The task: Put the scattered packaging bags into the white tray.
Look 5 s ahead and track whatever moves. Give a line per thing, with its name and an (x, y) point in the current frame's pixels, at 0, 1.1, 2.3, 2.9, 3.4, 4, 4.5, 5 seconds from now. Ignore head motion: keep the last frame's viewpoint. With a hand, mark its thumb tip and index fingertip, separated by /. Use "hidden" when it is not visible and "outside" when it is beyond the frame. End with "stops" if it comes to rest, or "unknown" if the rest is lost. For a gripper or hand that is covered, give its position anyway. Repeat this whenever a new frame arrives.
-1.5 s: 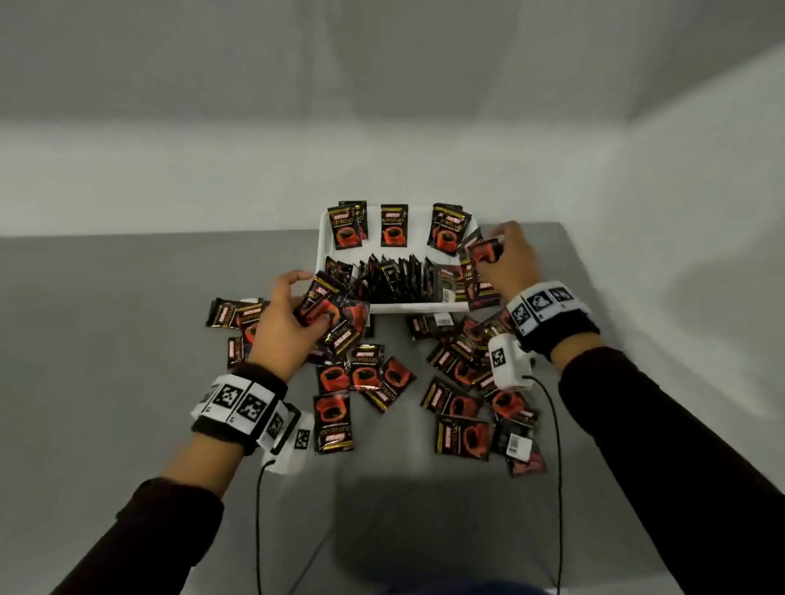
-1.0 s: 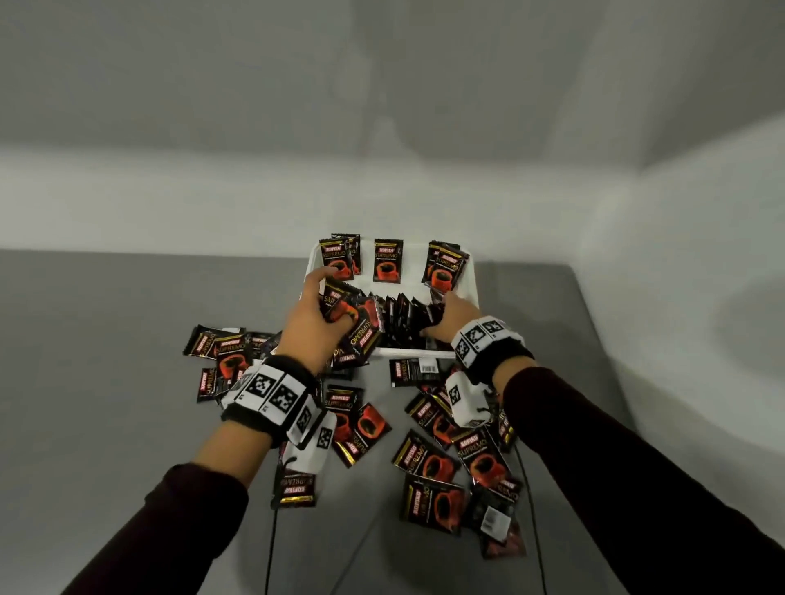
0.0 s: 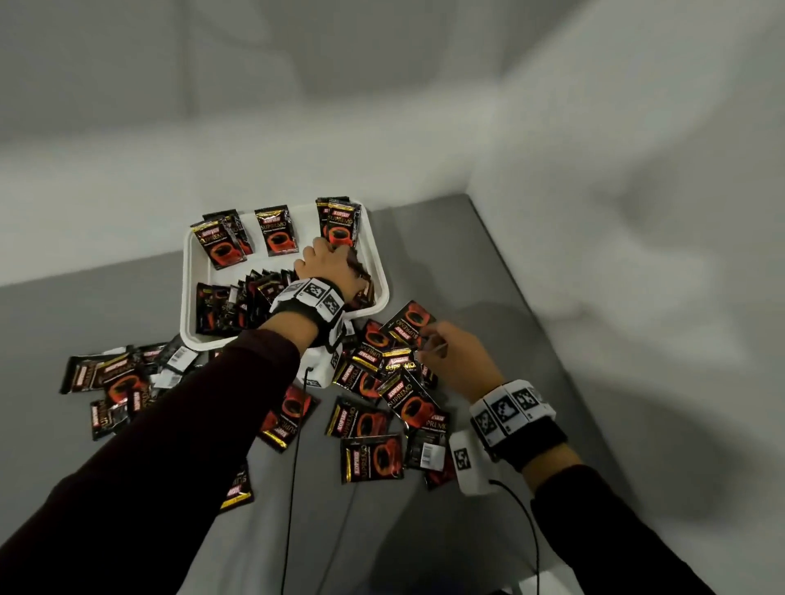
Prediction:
thick stack of black coffee sachets: hidden (206, 491) (161, 416) (147, 407) (69, 397) (123, 381) (106, 397) (46, 454)
bunch of black and red coffee sachets: hidden (308, 442) (280, 415) (231, 423) (205, 413) (165, 444) (179, 444) (148, 395)
left hand: (366, 277)/(344, 253) (197, 506)/(191, 473) (159, 430)/(147, 387) (148, 417)/(147, 393) (53, 407)/(46, 405) (111, 396)/(114, 349) (94, 406)/(90, 382) (37, 469)/(31, 450)
right hand: (417, 353)/(419, 336) (308, 443)/(299, 423) (279, 421)/(270, 387) (233, 419)/(220, 410) (207, 416)/(192, 393) (177, 448)/(158, 418) (183, 449)/(168, 417) (155, 393)/(144, 370)

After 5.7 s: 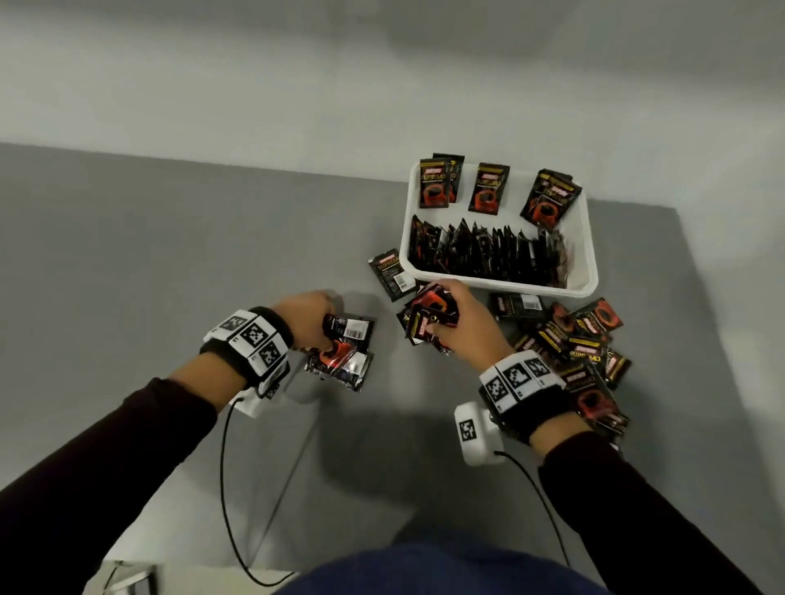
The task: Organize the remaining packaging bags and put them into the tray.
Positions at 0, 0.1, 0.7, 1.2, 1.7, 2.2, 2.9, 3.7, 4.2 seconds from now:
thick stack of black coffee sachets: (342, 351) (348, 359) (392, 333) (438, 342) (454, 338) (438, 354) (473, 374) (457, 378) (457, 372)
bunch of black and red coffee sachets: (428, 315) (445, 320) (478, 319) hidden hidden hidden hidden hidden hidden
left hand: (329, 343)/(334, 326) (336, 350)/(344, 331) (393, 341)/(388, 323) (436, 350)/(455, 329) (470, 363)/(468, 330) (439, 313)/(458, 298) (490, 336)/(504, 339) (471, 341)/(491, 342) (468, 340)/(485, 351)
right hand: (427, 325)/(431, 283) (443, 325)/(455, 285) (475, 314)/(489, 300) (426, 361)/(453, 297) (447, 376)/(479, 301) (447, 411)/(451, 354) (467, 407)/(482, 349) (454, 394)/(442, 325) (453, 456)/(471, 313)

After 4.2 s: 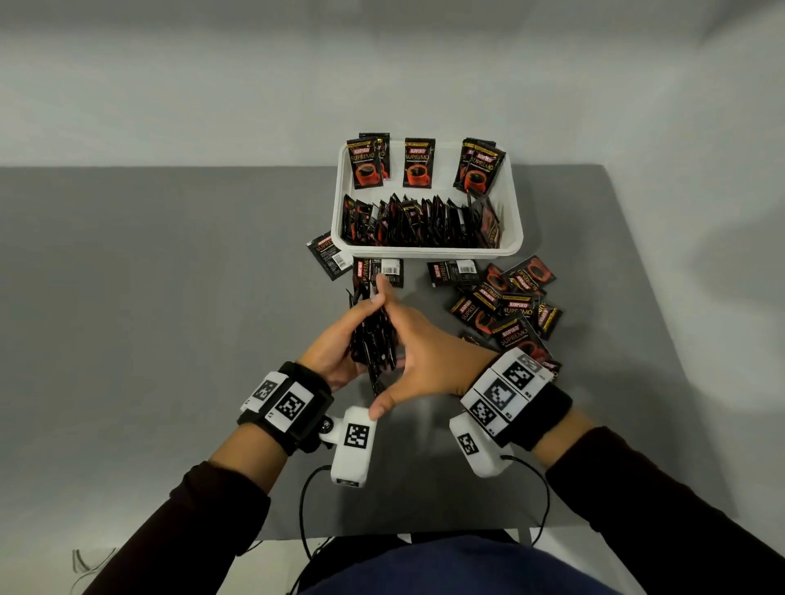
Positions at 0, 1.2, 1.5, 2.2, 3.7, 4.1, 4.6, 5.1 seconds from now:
thick stack of black coffee sachets: (373, 331) (358, 319) (352, 323) (354, 327) (355, 335) (367, 344) (358, 352) (351, 349)
left hand: (382, 300)/(402, 310) (369, 322)/(389, 313) (361, 313)/(382, 310) (364, 323)/(386, 316) (371, 336)/(382, 316) (389, 365)/(382, 309) (377, 349)/(392, 352) (369, 337)/(389, 344)
right hand: (372, 409)/(383, 274) (382, 340)/(378, 313) (363, 381)/(358, 318) (366, 360)/(368, 284) (358, 379)/(363, 288) (350, 328)/(353, 285) (341, 307)/(339, 310) (340, 315)/(346, 272)

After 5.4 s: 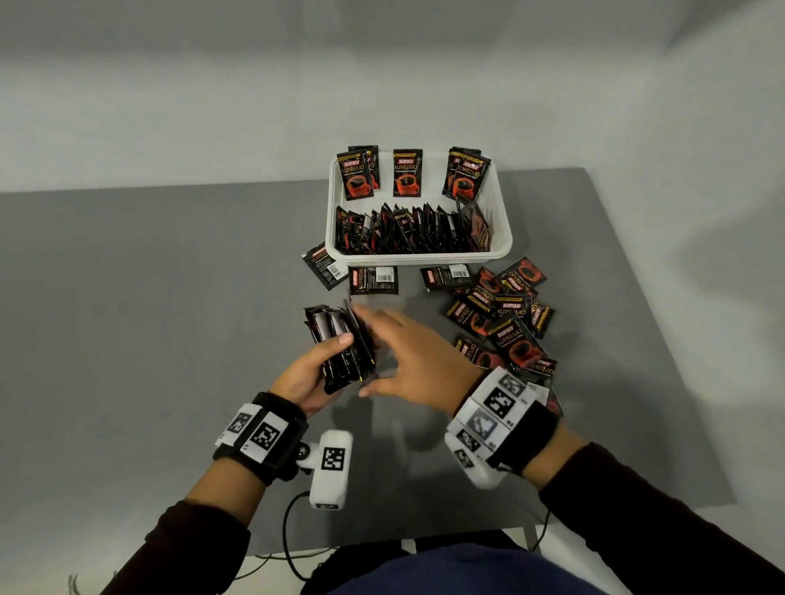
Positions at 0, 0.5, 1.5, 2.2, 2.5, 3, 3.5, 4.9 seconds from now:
thick stack of black coffee sachets: (341, 345) (348, 337) (433, 217) (440, 230) (440, 231) (436, 231) (446, 227) (445, 242)
left hand: (352, 338)/(377, 330) (370, 330)/(376, 323) (451, 229)/(422, 187) (460, 220)/(425, 207) (458, 222)/(426, 212) (448, 217)/(412, 189) (454, 230)/(416, 193) (475, 213)/(467, 217)
right hand: (358, 396)/(352, 300) (370, 388)/(380, 315) (535, 337)/(541, 320) (525, 340)/(527, 317) (520, 318)/(522, 305) (438, 252)/(449, 219) (447, 251)/(460, 231) (497, 258)/(490, 255)

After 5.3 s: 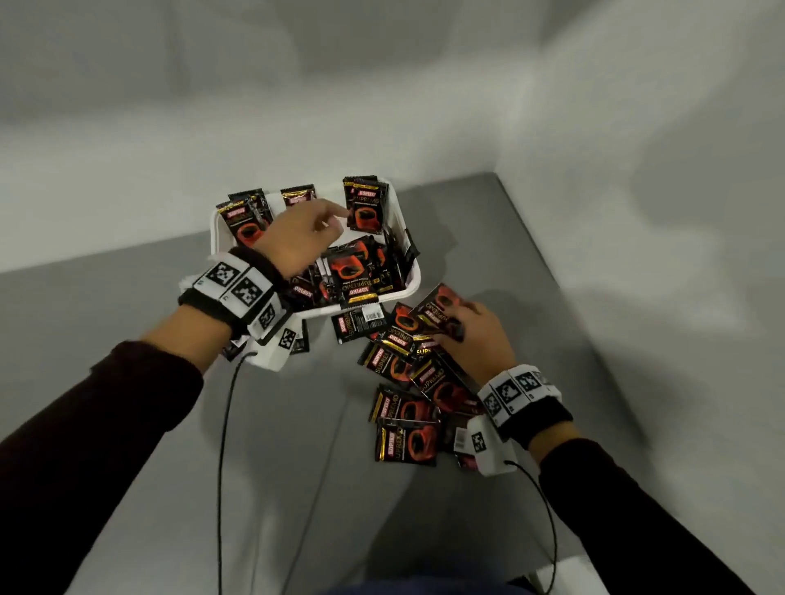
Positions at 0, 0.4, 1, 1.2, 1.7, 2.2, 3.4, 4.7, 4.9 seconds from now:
black coffee sachet with barcode: (232, 350) (232, 350) (229, 391) (237, 404) (221, 416) (161, 475) hidden hidden hidden
black coffee sachet with barcode: (298, 337) (275, 343) (307, 400) (320, 421) (309, 398) (311, 405) hidden hidden hidden
black coffee sachet with barcode: (359, 321) (359, 321) (359, 321) (359, 321) (359, 321) (359, 321) (356, 318) (311, 379) (296, 378)
thin stack of black coffee sachets: (439, 307) (429, 319) (426, 333) (396, 374) (308, 434) (320, 431) (462, 388) (331, 410) (310, 416)
left hand: (338, 223)/(347, 217) (259, 373)/(272, 349) (280, 412)/(291, 386) (240, 398)/(234, 376) (224, 411)/(222, 383) (177, 454)/(179, 441) (363, 352)/(372, 330) (317, 391)/(309, 389) (292, 390)/(276, 373)
right hand: (438, 335)/(443, 312) (436, 324)/(420, 298) (425, 347)/(434, 330) (394, 374)/(401, 355) (304, 423)/(307, 406) (321, 413)/(326, 408) (466, 402)/(463, 383) (348, 394)/(327, 383) (309, 428)/(297, 384)

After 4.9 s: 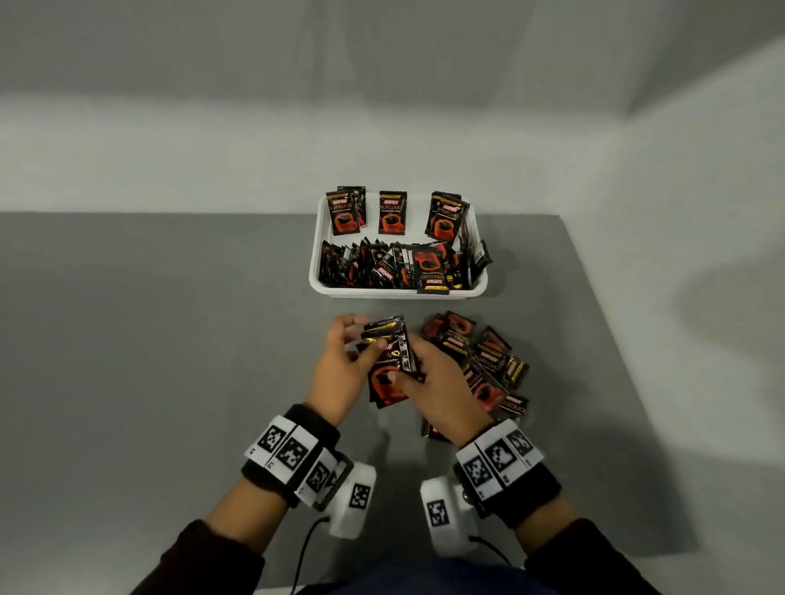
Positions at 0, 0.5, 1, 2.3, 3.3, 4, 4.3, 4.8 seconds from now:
thin stack of black coffee sachets: (389, 363) (324, 383) (318, 386) (327, 368) (347, 365) (335, 394) (353, 398) (343, 395)
black coffee sachet with red cup: (432, 429) (432, 429) (432, 429) (432, 429) (432, 429) (435, 429) (377, 388) hidden
left hand: (379, 338)/(369, 322) (322, 347)/(319, 330) (326, 359)/(324, 358) (335, 338)/(339, 326) (346, 337)/(346, 309) (339, 362)/(349, 349) (361, 370)/(367, 356) (353, 368)/(354, 356)
right hand: (389, 369)/(385, 333) (364, 379)/(373, 334) (429, 362)/(433, 362) (370, 350)/(385, 338) (347, 347)/(344, 332) (430, 424)/(428, 404) (375, 380)/(382, 377) (376, 389)/(368, 372)

